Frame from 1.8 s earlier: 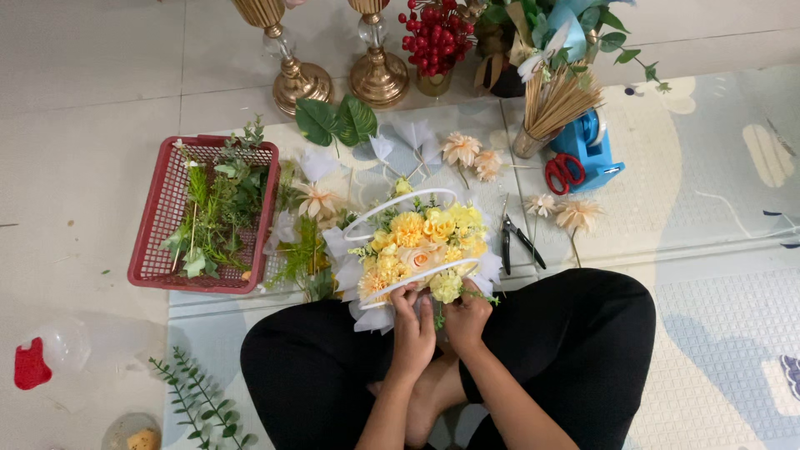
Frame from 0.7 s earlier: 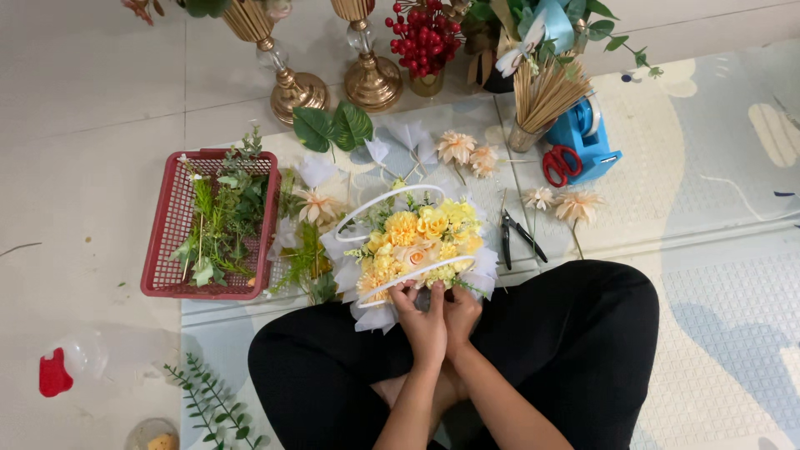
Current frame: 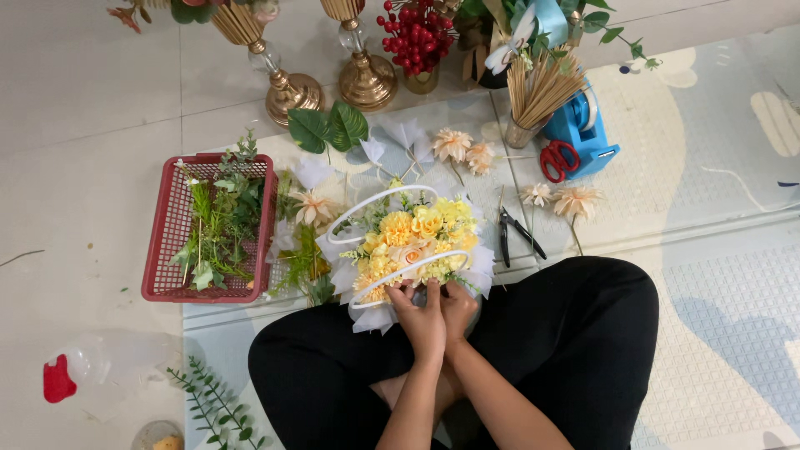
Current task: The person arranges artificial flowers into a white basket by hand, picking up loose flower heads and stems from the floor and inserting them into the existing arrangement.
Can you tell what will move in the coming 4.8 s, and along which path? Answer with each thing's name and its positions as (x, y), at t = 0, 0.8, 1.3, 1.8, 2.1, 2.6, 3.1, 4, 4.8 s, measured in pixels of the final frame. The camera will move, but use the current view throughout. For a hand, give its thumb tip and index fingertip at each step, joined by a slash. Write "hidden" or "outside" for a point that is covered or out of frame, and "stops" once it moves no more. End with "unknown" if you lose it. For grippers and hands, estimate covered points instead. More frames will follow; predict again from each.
left hand: (437, 272)/(407, 276) (434, 281)/(406, 283) (437, 278)/(412, 282) (434, 278)/(408, 281) (441, 289)/(408, 282) (431, 291)/(407, 284) (430, 291)/(409, 286) (300, 278)/(300, 271) (311, 249)/(303, 246)
right hand: (436, 283)/(440, 296) (434, 281)/(439, 296) (433, 281)/(439, 296) (433, 285)/(440, 296) (437, 288)/(440, 293) (428, 288)/(442, 267) (431, 286)/(444, 268) (504, 255)/(511, 253) (509, 259)/(505, 252)

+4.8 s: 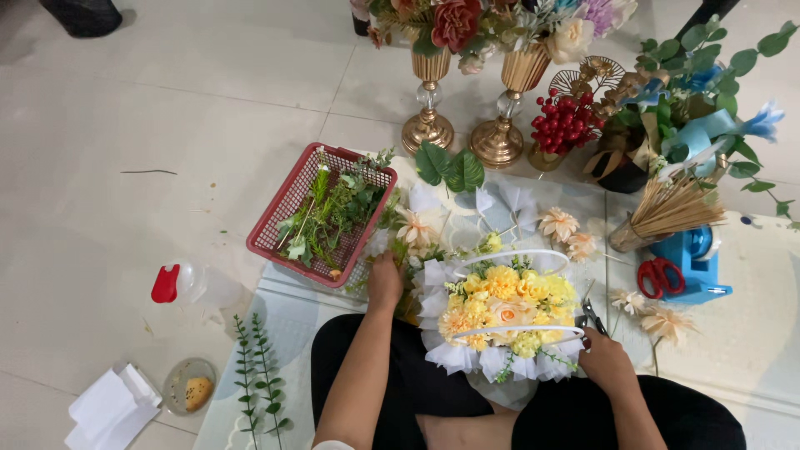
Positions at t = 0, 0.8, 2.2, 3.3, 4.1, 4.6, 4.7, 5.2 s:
large peach dahlia stem: (669, 324) (669, 324) (669, 324) (669, 324) (670, 316) (706, 324) (686, 343) (595, 417)
medium peach dahlia stem: (558, 224) (558, 224) (547, 218) (503, 224) stops
small peach dahlia stem: (580, 245) (580, 245) (580, 245) (613, 238) (554, 249) stops
peach dahlia with long pointed petals: (416, 226) (399, 230) (409, 224) (409, 225) (418, 226) stops
left hand: (402, 266)/(396, 260) (397, 268)/(396, 262) (405, 269)/(400, 264) (399, 269)/(397, 264) (398, 268)/(397, 264) (396, 306)/(393, 300) (418, 344)/(422, 339) (557, 416)/(565, 398)
right hand: (585, 353)/(581, 344) (579, 339)/(578, 331) (548, 260)/(554, 258) (604, 265)/(606, 261) (659, 330)/(663, 334) (664, 324)/(661, 319) (643, 344)/(643, 334) (558, 399)/(555, 405)

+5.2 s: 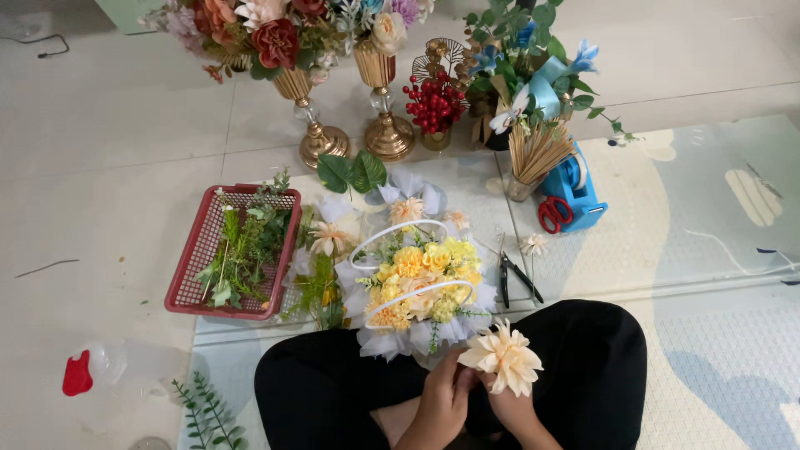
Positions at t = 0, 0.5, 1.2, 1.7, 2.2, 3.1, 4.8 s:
large peach dahlia stem: (502, 357) (495, 368) (498, 367) (494, 367) (495, 364) (477, 365) (465, 357)
left hand: (468, 369)/(472, 350) (454, 380)/(462, 376) (444, 394)/(460, 377) (443, 395)/(460, 391) (443, 406)/(461, 400) (434, 404)/(450, 409) (444, 374)/(456, 380)
right hand: (478, 353)/(479, 360) (479, 372)/(481, 363) (482, 377)/(485, 360) (475, 378)/(473, 373) (478, 376)/(480, 358) (466, 379)/(464, 375) unknown

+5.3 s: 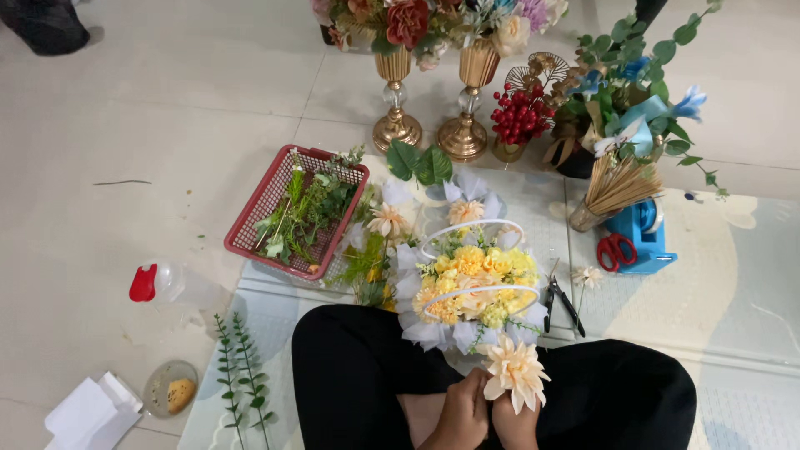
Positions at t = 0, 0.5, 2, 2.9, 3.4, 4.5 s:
large peach dahlia stem: (515, 371) (502, 375) (504, 367) (514, 383) (493, 384) (312, 267)
left hand: (487, 385)/(491, 389) (482, 382)/(481, 388) (474, 386)/(489, 389) (488, 384)/(495, 385) (475, 380)/(483, 385) (333, 289)/(339, 290)

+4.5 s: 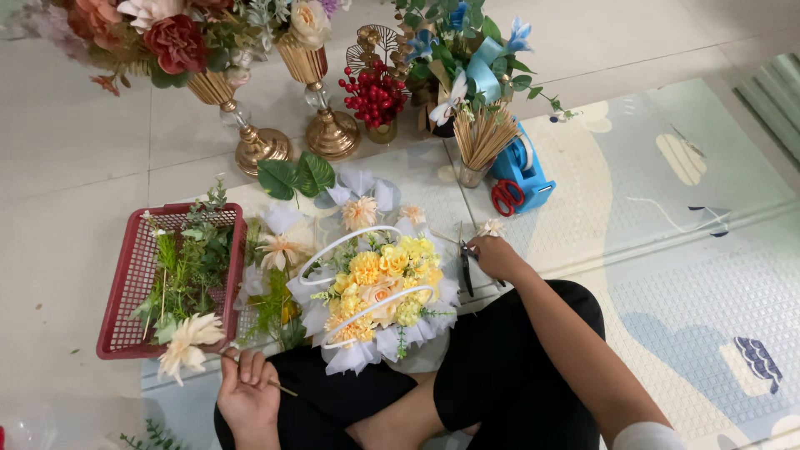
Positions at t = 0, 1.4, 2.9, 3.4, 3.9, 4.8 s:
large peach dahlia stem: (190, 345) (208, 315) (200, 309) (207, 306) (206, 308) (207, 317)
small peach dahlia stem: (411, 215) (411, 215) (411, 215) (421, 194) (432, 177) (425, 190)
left hand: (226, 357)/(233, 356) (232, 333)/(238, 334) (231, 329)/(233, 330) (234, 327)/(238, 327) (234, 327)/(236, 328) (235, 334)/(237, 332)
right hand: (487, 254)/(466, 247) (468, 251)/(468, 240) (447, 222)/(450, 214) (437, 209)/(440, 202) (441, 208)/(444, 206) (453, 221)/(458, 217)

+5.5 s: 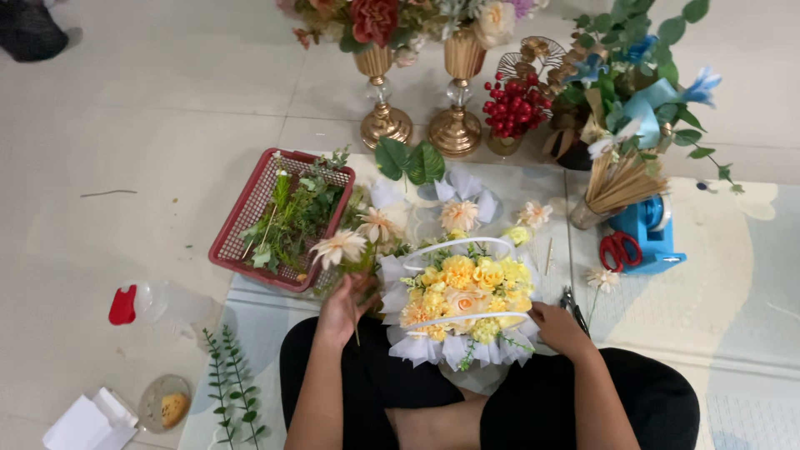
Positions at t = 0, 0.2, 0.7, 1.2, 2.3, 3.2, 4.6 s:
white basket of yellow flowers: (462, 301) (463, 302) (494, 310) (511, 315) (516, 318) stops
large peach dahlia stem: (339, 247) (377, 243) (412, 262) (336, 224) (349, 222) stops
leafy sprig with cream blossoms: hidden hidden (371, 265) (371, 265) (387, 252) (360, 251) (372, 248)
left hand: (347, 271)/(359, 277) (378, 275)/(386, 279) (417, 294)/(427, 296) (344, 246)/(353, 244) (378, 262)/(373, 252) (347, 236)/(347, 232) (375, 260)/(371, 252)
right hand: (535, 321)/(527, 305) (515, 319)/(512, 311) (574, 316)/(576, 313) (580, 318)/(591, 325) (578, 324)/(589, 326) (576, 328)/(586, 323) (573, 327)/(586, 312)

